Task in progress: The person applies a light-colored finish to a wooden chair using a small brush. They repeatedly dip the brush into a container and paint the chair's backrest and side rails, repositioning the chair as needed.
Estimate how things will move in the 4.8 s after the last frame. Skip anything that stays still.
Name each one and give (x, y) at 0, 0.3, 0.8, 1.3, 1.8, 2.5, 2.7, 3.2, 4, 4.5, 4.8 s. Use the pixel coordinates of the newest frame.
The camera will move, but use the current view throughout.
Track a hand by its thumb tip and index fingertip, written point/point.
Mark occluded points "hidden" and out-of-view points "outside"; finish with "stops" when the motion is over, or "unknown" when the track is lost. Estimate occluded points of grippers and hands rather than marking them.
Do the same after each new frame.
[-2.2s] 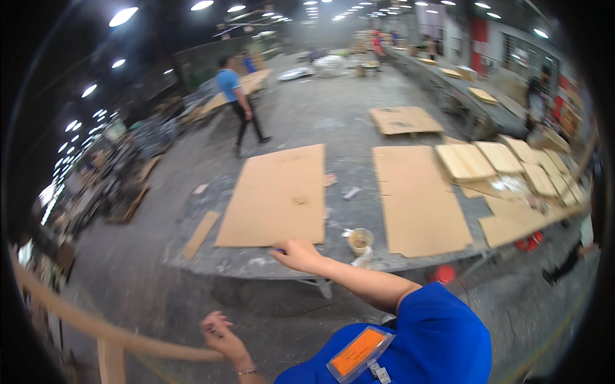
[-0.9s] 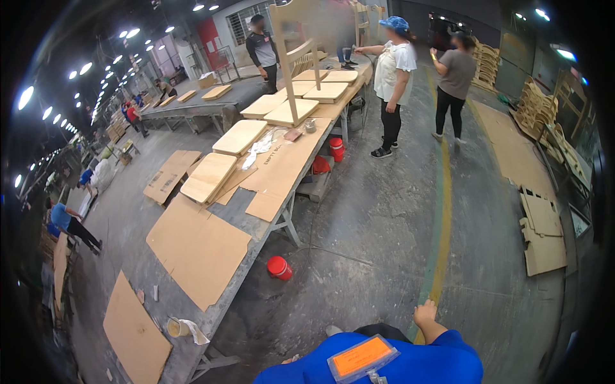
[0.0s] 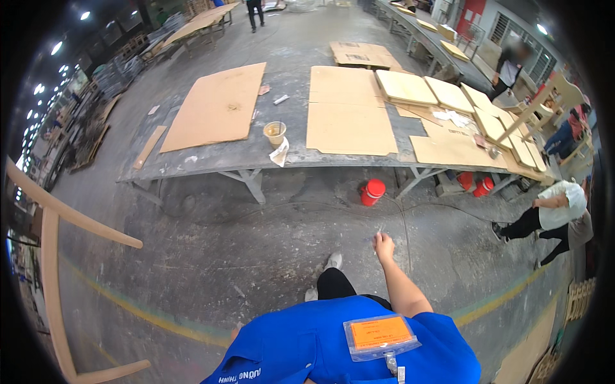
small blue paintbrush: (380, 233) (322, 148) (281, 131) (296, 122) (300, 131) (299, 129) (295, 124) (302, 130) (295, 163) (361, 194) (412, 204)
left hand: (254, 331)/(250, 333) (268, 322)/(266, 325) (246, 283)/(245, 286) (277, 314)/(276, 319) (269, 304)/(268, 308) unknown
right hand: (377, 233)/(376, 237) (332, 143)/(327, 147) (283, 126)/(284, 129) (311, 114)/(305, 118) (279, 134)/(277, 129) (280, 138)/(280, 136) (280, 138)/(279, 135) (276, 129)/(280, 128) (306, 159)/(300, 161) (376, 184)/(368, 188) (427, 202)/(418, 203)

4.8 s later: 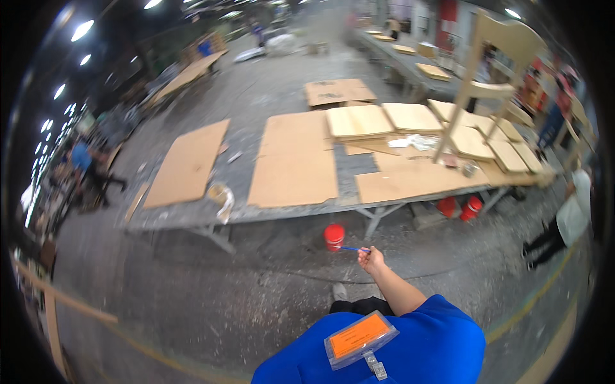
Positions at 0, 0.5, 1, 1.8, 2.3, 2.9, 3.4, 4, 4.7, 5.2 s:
small blue paintbrush: (355, 250) (423, 220) (508, 119) (506, 41) (501, 35) (497, 33) (495, 33) stops
wooden chair back frame: (490, 82) (490, 82) (490, 82) (480, 39) (480, 36) (477, 35) (474, 35) (475, 34) (472, 33) (470, 31)
small glue bottle: hidden hidden (420, 149) (435, 83) (440, 91) (438, 94) (437, 96) (440, 98) (437, 99) (434, 100)
left hand: (289, 343)/(288, 345) (323, 294)/(321, 298) (430, 147)/(426, 145) (446, 79)/(433, 65) (454, 86)/(437, 74) (454, 90)/(434, 79) (453, 92)/(432, 81) (455, 93)/(433, 81) (452, 94)/(429, 81) (450, 96)/(427, 82)
right hand: (373, 246)/(361, 248) (441, 216)/(435, 218) (526, 123)/(518, 121) (517, 50)/(516, 47) (510, 43)/(511, 41) (510, 44)/(510, 42) stops

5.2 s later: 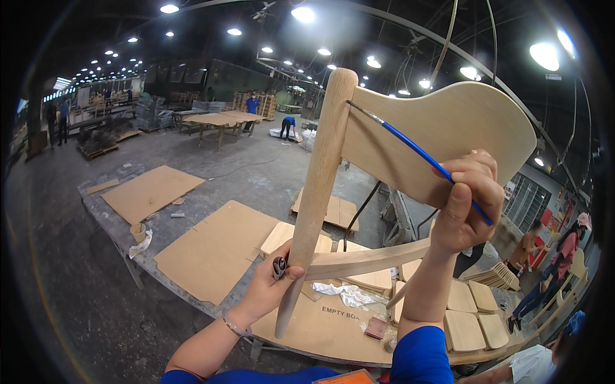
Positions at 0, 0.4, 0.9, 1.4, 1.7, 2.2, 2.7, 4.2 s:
small blue paintbrush: (420, 152) (413, 150) (407, 148) (399, 144) (390, 142) (382, 139) (374, 135) (345, 117)
wooden chair back frame: (410, 166) (406, 164) (400, 162) (393, 159) (388, 157) (380, 154) (372, 151) hidden
small glue bottle: (279, 267) (274, 267) (270, 267) (263, 266) (258, 267) (251, 267) (244, 267) hidden
left hand: (304, 270)/(297, 238) (300, 269)/(292, 238) (294, 269)/(287, 238) (287, 268)/(280, 237) (282, 267)/(274, 237) (275, 268)/(268, 236) (268, 267)/(260, 235) unknown
right hand: (454, 182)/(457, 178) (447, 179)/(451, 174) (442, 177)/(447, 171) (436, 174)/(439, 167) (429, 172)/(432, 164) (421, 166)/(428, 160) (414, 166)/(418, 155) (384, 141)/(387, 135)

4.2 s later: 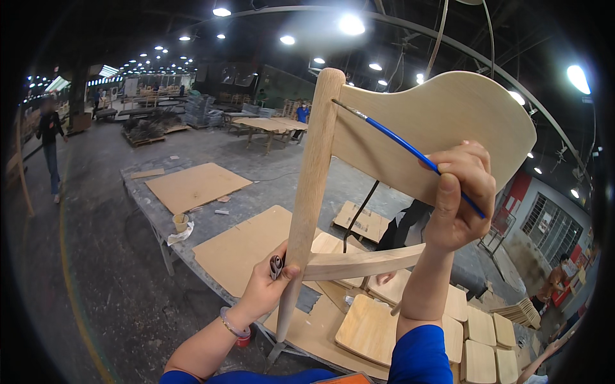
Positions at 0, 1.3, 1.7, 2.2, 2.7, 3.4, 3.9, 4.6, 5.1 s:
small blue paintbrush: (411, 149) (382, 139) (378, 137) (365, 129) (349, 123) (329, 116) (386, 158) (386, 310) (417, 293)
wooden chair back frame: hidden (385, 154) (380, 152) (372, 149) (361, 144) (349, 142) (331, 142) (310, 138) (307, 135)
small glue bottle: hidden (260, 263) (255, 263) (248, 260) (241, 256) (235, 250) (223, 236) (220, 218) (216, 225)
right hand: (441, 172)/(443, 167) (412, 153)/(416, 153) (407, 151)/(412, 150) (395, 142)/(400, 142) (378, 137)/(384, 134) (365, 130)/(370, 127) (436, 196)/(423, 187) (400, 324)/(394, 315) (425, 303)/(420, 297)

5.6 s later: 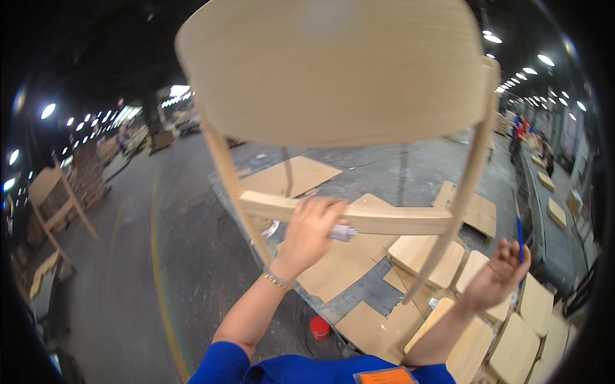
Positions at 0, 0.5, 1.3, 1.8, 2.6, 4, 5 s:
small blue paintbrush: (520, 236) (507, 163) (479, 139) (465, 126) (457, 119) (435, 116) (427, 107)
wooden chair back frame: (341, 110) (329, 101) (302, 98) (295, 96) (293, 95) (282, 101) hidden
small glue bottle: (341, 232) (307, 222) (285, 232) (282, 229) (280, 227) (271, 226) hidden
left hand: (342, 222)/(347, 201) (312, 215)/(319, 200) (292, 221)/(296, 207) (289, 219)/(292, 205) (287, 217)/(290, 202) (278, 216)/(281, 204) unknown
right hand: (523, 268)/(523, 247) (520, 202)/(516, 180) (491, 155)/(489, 148) (473, 136)/(474, 134) (467, 131)/(466, 126) (443, 122)/(443, 119) (433, 114)/(433, 111)

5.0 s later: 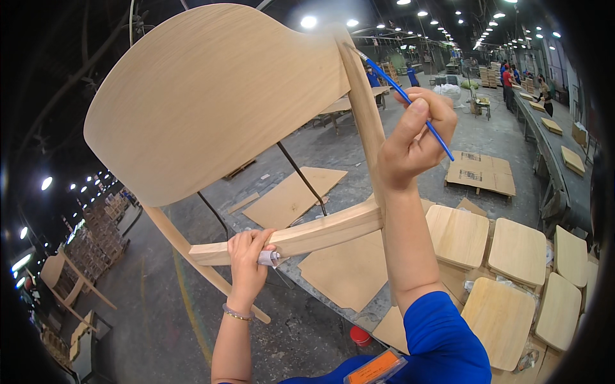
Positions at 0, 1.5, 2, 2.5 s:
small blue paintbrush: (402, 93) (376, 93) (364, 95) (389, 144)
small glue bottle: hidden (265, 247) (262, 245) (258, 235)
right hand: (412, 99)/(411, 96) (386, 98)/(385, 94) (374, 99)/(372, 96) (413, 179)/(408, 164)

